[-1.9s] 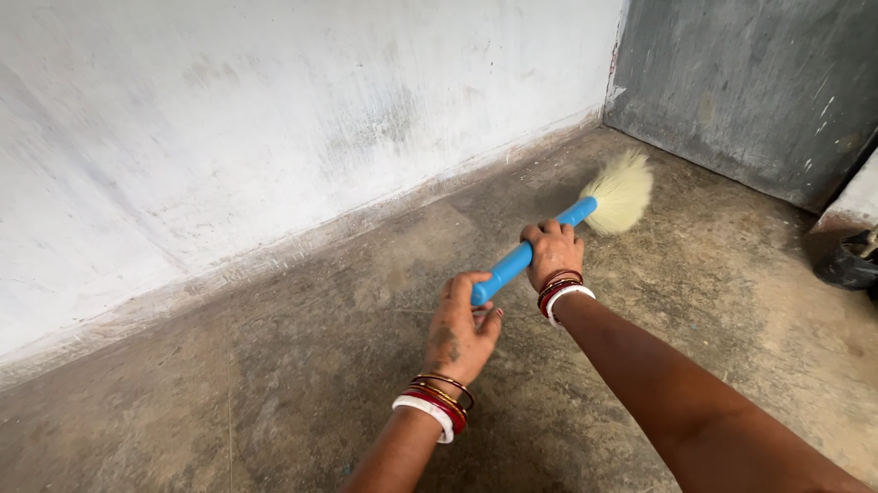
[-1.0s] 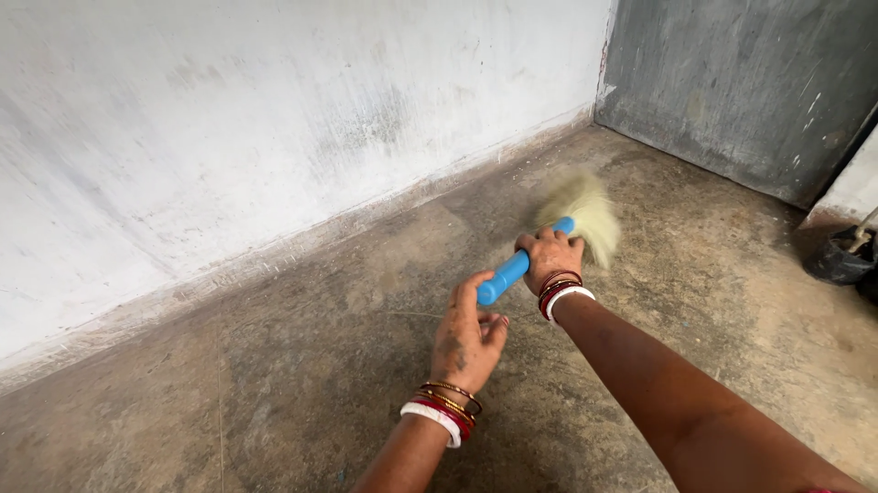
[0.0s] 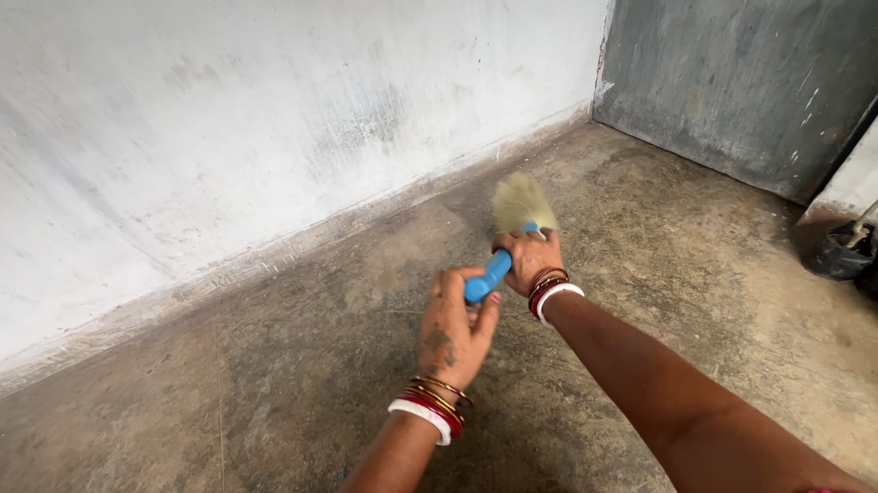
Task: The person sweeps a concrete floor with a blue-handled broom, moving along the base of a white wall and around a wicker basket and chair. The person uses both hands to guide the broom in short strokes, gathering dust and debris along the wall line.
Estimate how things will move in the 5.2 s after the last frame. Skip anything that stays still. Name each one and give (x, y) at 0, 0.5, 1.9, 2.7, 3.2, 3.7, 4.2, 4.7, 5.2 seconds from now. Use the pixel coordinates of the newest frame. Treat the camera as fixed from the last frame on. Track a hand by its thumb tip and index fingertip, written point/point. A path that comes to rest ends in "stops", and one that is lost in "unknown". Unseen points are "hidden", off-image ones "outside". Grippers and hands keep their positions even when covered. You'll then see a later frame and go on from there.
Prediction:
blue-handled broom: (528, 229) (571, 211) (559, 219) (577, 227) (582, 326) (569, 270) (555, 286) (535, 261) (553, 283)
left hand: (497, 297)/(478, 280) (470, 261)/(460, 254) (411, 305)/(401, 308) (328, 274)/(336, 284) (368, 326)/(371, 357) (243, 289)/(266, 310) (319, 323)/(331, 328) (223, 321)/(249, 324) (312, 353)/(327, 361)
right hand: (502, 265)/(501, 251) (513, 237)/(509, 220) (481, 280)/(471, 264) (454, 263)/(440, 251) (494, 363)/(473, 354) (415, 304)/(399, 290) (446, 314)/(433, 304) (391, 306)/(382, 295) (440, 324)/(427, 319)

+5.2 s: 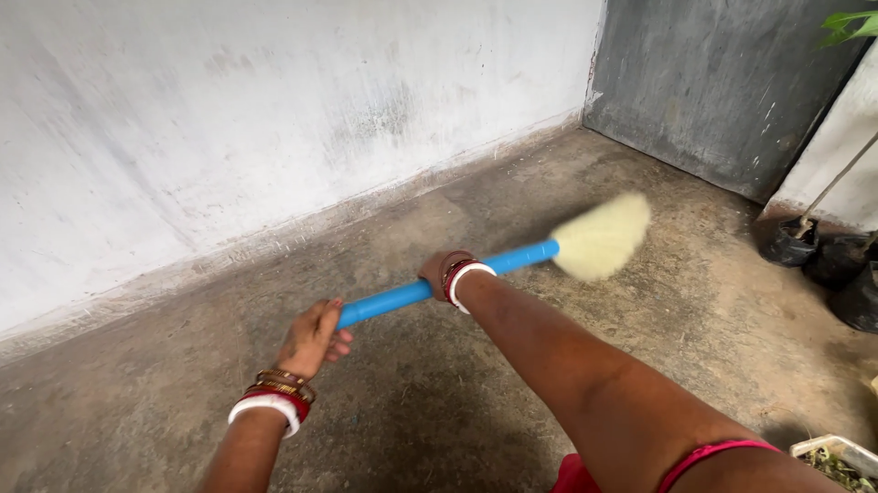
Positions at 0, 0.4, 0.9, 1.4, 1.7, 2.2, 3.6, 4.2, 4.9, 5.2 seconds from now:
blue-handled broom: (535, 253) (587, 291) (521, 240) (551, 279) (537, 242) (486, 225) (496, 233) (562, 187) (495, 224) (508, 221)
left hand: (335, 300)/(345, 312) (365, 306)/(373, 344) (315, 270)/(325, 281) (363, 283)/(374, 297) (299, 259)/(311, 266) (386, 291)/(381, 298) (422, 282)/(408, 293) (462, 255)/(453, 248) (474, 294)/(462, 273) (501, 286)/(486, 266)
right hand: (440, 287)/(429, 284) (502, 329)/(485, 324) (425, 269)/(419, 261) (467, 303)/(458, 295) (424, 276)/(421, 260) (443, 266)/(427, 257) (462, 273)/(447, 267) (507, 233)/(500, 214) (482, 276)/(467, 266) (496, 268)/(484, 258)

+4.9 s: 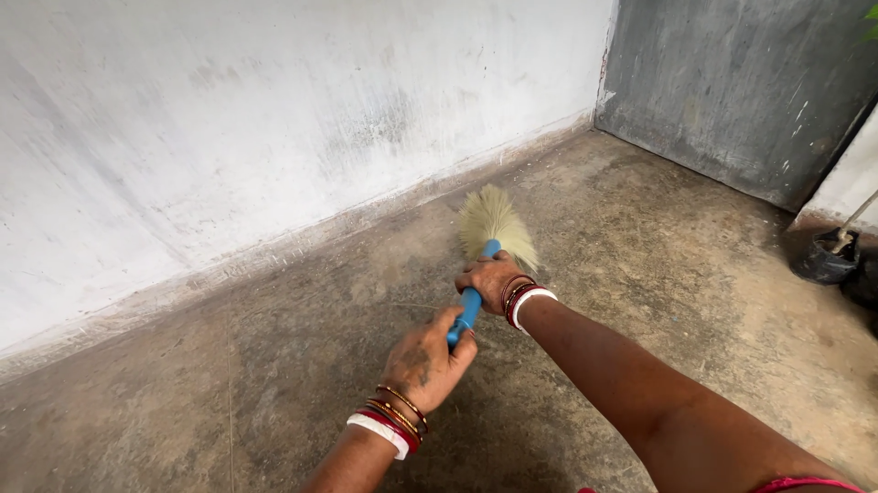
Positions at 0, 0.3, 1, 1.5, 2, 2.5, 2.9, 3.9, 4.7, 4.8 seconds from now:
blue-handled broom: (491, 251) (507, 246) (565, 241) (565, 237) (479, 203) (468, 245) (481, 237) (584, 247) (532, 233) (504, 224)
left hand: (466, 334)/(454, 308) (496, 324)/(481, 299) (532, 309)/(522, 287) (489, 293)/(481, 275) (446, 317)/(431, 293) (480, 327)/(457, 302) (491, 311)/(473, 283) (506, 291)/(493, 279) (313, 287)/(314, 291) (305, 298)/(305, 300)
right hand: (480, 305)/(464, 294) (495, 295)/(482, 283) (545, 287)/(532, 270) (519, 280)/(514, 255) (458, 257)/(447, 237) (475, 294)/(455, 276) (483, 278)/(470, 261) (537, 283)/(535, 261) (421, 271)/(403, 253) (407, 269)/(388, 254)

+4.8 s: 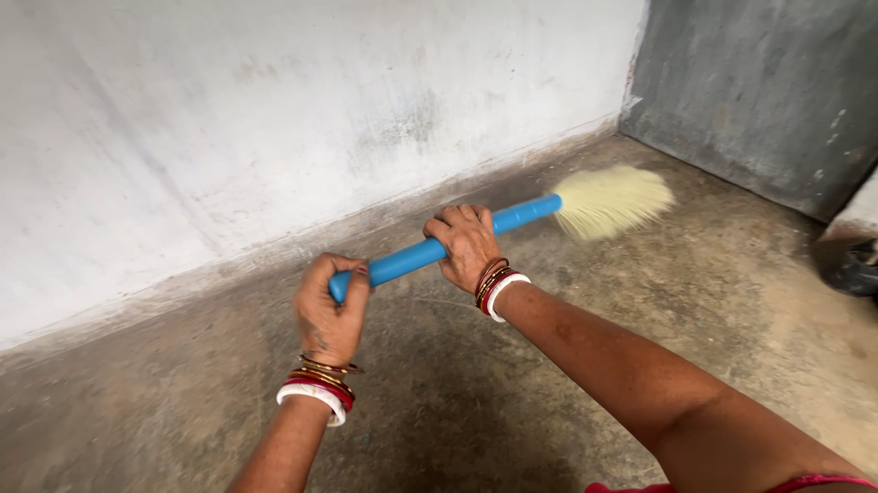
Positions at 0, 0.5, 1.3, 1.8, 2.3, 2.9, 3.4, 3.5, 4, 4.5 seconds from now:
blue-handled broom: (538, 210) (431, 243) (460, 284) (531, 308) (492, 251) (342, 228) (300, 261) (312, 285) (322, 280) (355, 268)
left hand: (360, 268)/(359, 270) (352, 330)/(337, 328) (384, 375)/(374, 371) (372, 368)/(367, 365) (329, 271)/(320, 265) (215, 290)/(193, 275) (247, 338)/(232, 331) (265, 338)/(246, 333) (295, 327)/(270, 324) (360, 309)/(330, 306)
right hand: (444, 250)/(427, 236) (392, 292)/(373, 281) (439, 349)/(414, 330) (462, 361)/(443, 338) (411, 272)/(402, 255) (289, 259)/(280, 223) (281, 298)/(268, 277) (297, 313)/(283, 297) (315, 316)/(307, 295) (346, 313)/(352, 286)

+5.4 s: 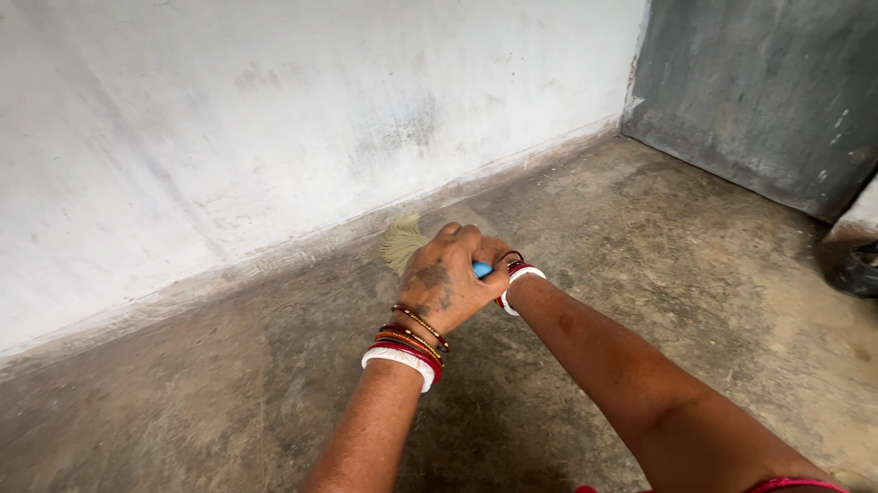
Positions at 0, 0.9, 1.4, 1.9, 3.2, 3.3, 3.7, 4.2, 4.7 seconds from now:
blue-handled broom: (428, 252) (637, 260) (592, 207) (446, 241) (433, 228) (411, 236) (420, 282) (508, 285) (543, 218)
left hand: (506, 267)/(478, 257) (523, 298)/(518, 288) (413, 263)/(404, 272) (388, 339)/(397, 322) (323, 337)/(329, 306) (334, 350)/(336, 317) (368, 360)/(374, 328) (410, 331)/(418, 310) (437, 298)/(449, 260)
right hand: (471, 277)/(473, 265) (573, 285)/(564, 275) (491, 245)/(480, 239) (415, 300)/(400, 284) (377, 264)/(360, 249) (367, 275)/(352, 260) (394, 331)/(370, 306) (457, 307)/(443, 300) (491, 254)/(477, 237)

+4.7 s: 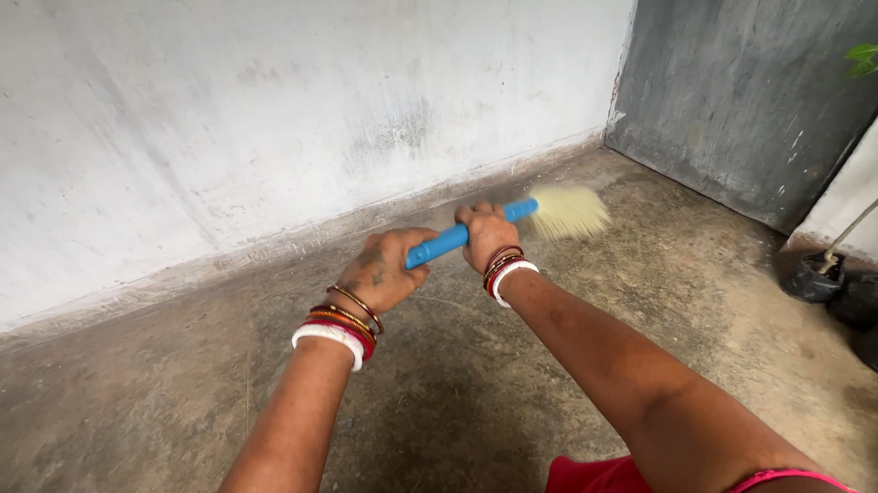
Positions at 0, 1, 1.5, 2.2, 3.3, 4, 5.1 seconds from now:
blue-handled broom: (521, 210) (520, 247) (553, 247) (520, 196) (502, 239) (567, 237) (542, 234)
left hand: (424, 275)/(436, 243) (507, 310)/(497, 290) (512, 312)/(510, 281) (479, 295)/(489, 265) (498, 297)/(498, 290) (488, 291)/(496, 265) (531, 290)/(526, 272)
right hand: (475, 243)/(462, 227) (511, 288)/(502, 274) (536, 282)/(526, 271) (500, 243)/(489, 225) (478, 275)/(492, 259) (509, 258)/(529, 267) (522, 254)/(525, 257)

